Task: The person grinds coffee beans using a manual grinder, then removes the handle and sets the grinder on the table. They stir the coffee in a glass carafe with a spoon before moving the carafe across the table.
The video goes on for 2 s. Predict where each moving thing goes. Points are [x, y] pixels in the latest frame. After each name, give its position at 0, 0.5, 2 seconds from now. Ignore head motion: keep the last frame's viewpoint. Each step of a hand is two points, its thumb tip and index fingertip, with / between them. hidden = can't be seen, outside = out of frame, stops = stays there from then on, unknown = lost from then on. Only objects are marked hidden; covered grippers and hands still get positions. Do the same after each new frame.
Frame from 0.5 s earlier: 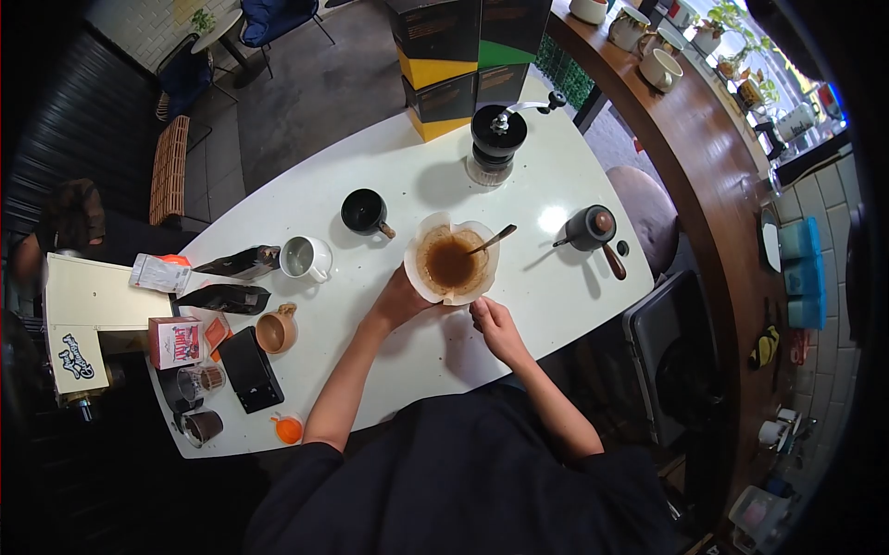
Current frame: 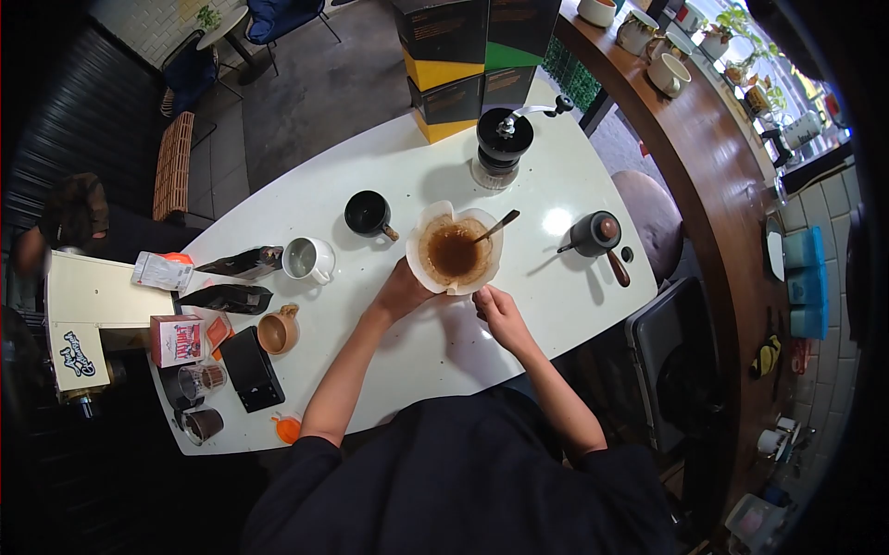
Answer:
glass carafe with coffee filter and spoon: [453, 257] [431, 208] [355, 153]
left hand: [457, 291]/[450, 249] [440, 251]/[425, 202] [375, 176]/[348, 153]
right hand: [479, 285]/[474, 306] [461, 232]/[459, 257] [385, 165]/[379, 189]

